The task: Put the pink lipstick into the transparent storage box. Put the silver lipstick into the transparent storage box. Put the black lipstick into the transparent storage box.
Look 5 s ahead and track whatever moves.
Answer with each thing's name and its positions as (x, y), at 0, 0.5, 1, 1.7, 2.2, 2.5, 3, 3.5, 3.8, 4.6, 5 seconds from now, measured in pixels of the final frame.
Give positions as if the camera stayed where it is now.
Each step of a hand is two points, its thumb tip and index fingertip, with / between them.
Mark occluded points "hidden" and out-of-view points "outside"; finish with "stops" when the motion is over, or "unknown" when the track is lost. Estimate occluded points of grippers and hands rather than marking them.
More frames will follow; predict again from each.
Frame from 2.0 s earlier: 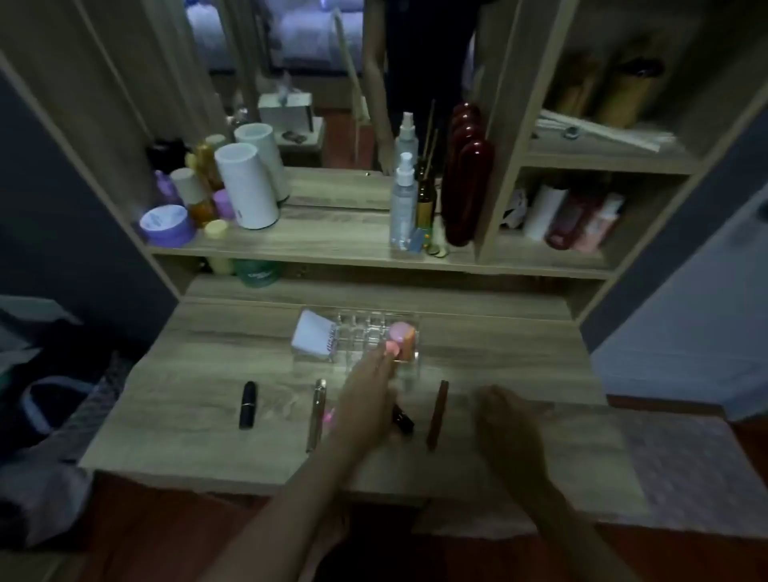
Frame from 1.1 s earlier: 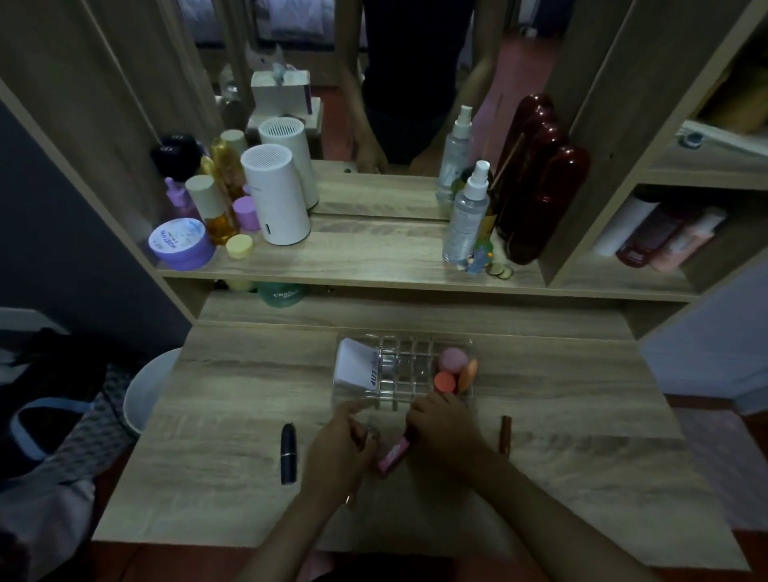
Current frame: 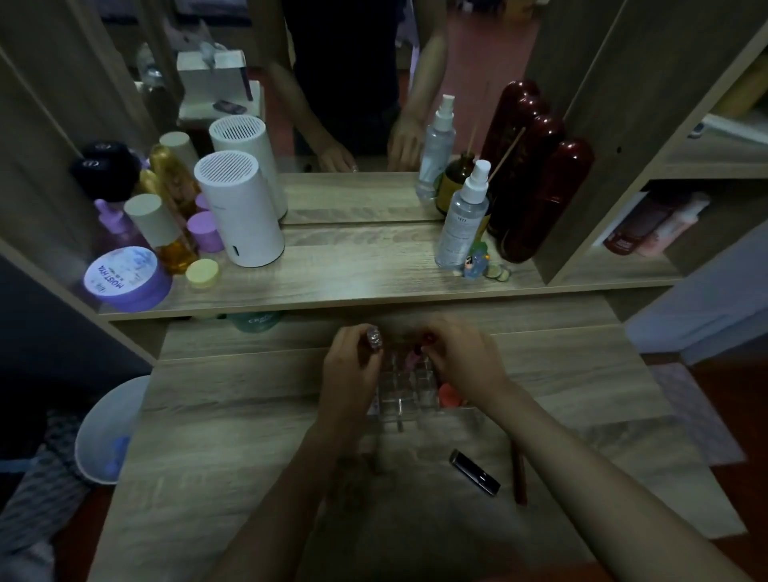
silver lipstick tube: (373, 343) (386, 351) (395, 351) stops
slim reddish-brown lipstick tube: (518, 472) (518, 472) (518, 472) (534, 455) (570, 398) (495, 348) (443, 346) (428, 357) (427, 358) (431, 351) (431, 351)
rounded black lipstick: (295, 506) (295, 506) (295, 506) (295, 506) (295, 506) (295, 506) (306, 500) (356, 412) (378, 388) (391, 386) (388, 383)
square black lipstick: (475, 473) (475, 473) (475, 473) (475, 473) (475, 473) (475, 473) (475, 473) (475, 473) (475, 473) (469, 461) (437, 396)
left hand: (374, 349)/(375, 329) (383, 355)/(386, 335) (395, 346)/(394, 335) (377, 362)/(369, 333) (279, 395)/(261, 371) (296, 462)/(281, 441) (318, 496)/(306, 462) (358, 415)/(358, 393) (377, 386)/(375, 369) (390, 387)/(387, 365) (388, 384)/(390, 365)
right hand: (426, 345)/(418, 331) (408, 354)/(405, 344) (430, 349)/(428, 326) (519, 445)/(517, 411) (557, 393)/(566, 352) (491, 342)/(497, 314) (439, 343)/(445, 325) (433, 355)/(426, 344) (428, 362)/(423, 342) (479, 477)/(480, 466) (433, 408)/(439, 388)

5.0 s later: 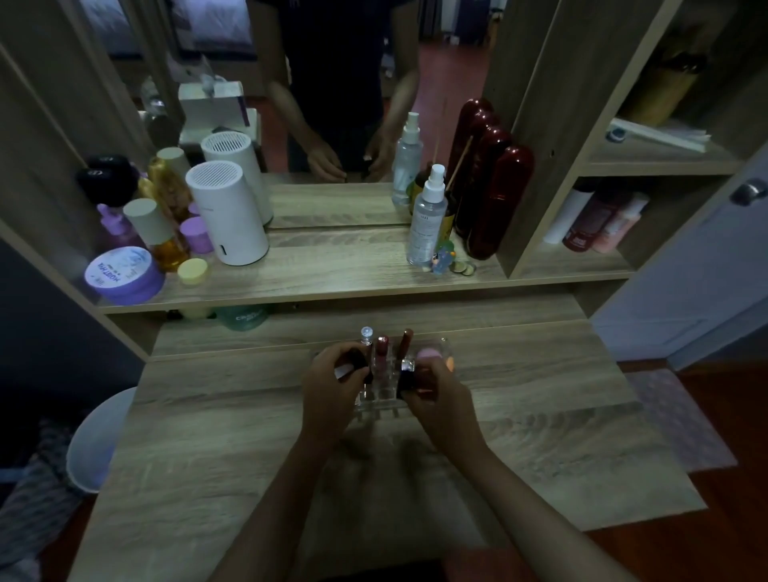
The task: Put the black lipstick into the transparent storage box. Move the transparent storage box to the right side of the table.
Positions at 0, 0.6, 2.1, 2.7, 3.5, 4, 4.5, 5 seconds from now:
square black lipstick: (409, 382) (391, 364) (384, 372) stops
left hand: (362, 369)/(363, 351) (355, 378)/(363, 354) (368, 372)/(366, 358) (369, 354)/(361, 341) (367, 336)/(369, 323) (370, 337)/(366, 319) (377, 339)/(366, 317) (332, 327)/(335, 319)
right hand: (404, 391)/(409, 372) (397, 377)/(392, 357) (387, 369)/(388, 354) (392, 349)/(397, 345) (382, 334)/(382, 335) (383, 329)/(383, 317) (401, 328)/(400, 326) (402, 333)/(402, 327)

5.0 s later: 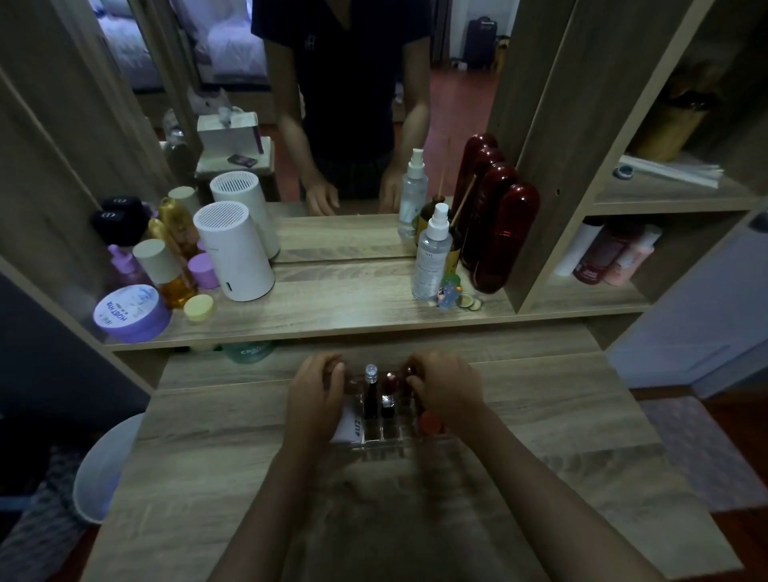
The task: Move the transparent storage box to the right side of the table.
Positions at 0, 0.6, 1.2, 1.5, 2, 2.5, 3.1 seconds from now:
pink lipstick tube: (390, 383) (390, 383) (390, 383) (393, 383) (449, 379) (537, 370) (565, 365)
silver lipstick tube: (371, 377) (371, 377) (371, 377) (374, 376) (435, 374) (528, 364) (559, 359)
slim reddish-brown lipstick tube: (408, 379) (408, 379) (408, 379) (411, 381) (472, 377) (565, 367) (596, 360)
rounded black lipstick: (371, 403) (371, 403) (371, 403) (373, 402) (431, 397) (517, 390) (548, 383)
square black lipstick: (388, 408) (388, 408) (388, 408) (390, 406) (450, 400) (542, 391) (575, 385)
transparent storage box: (389, 413) (389, 413) (388, 413) (391, 412) (450, 407) (537, 397) (567, 392)
left hand: (336, 364)/(338, 356) (287, 425)/(291, 415) (316, 439)/(322, 425) (319, 438)/(325, 424) (376, 432)/(374, 415) (464, 416)/(459, 406) (491, 416)/(492, 406)
right hand: (407, 371)/(407, 364) (478, 393)/(469, 393) (463, 417)/(466, 431) (466, 417)/(468, 432) (523, 417)/(525, 425) (611, 406)/(609, 404) (637, 394)/(643, 408)

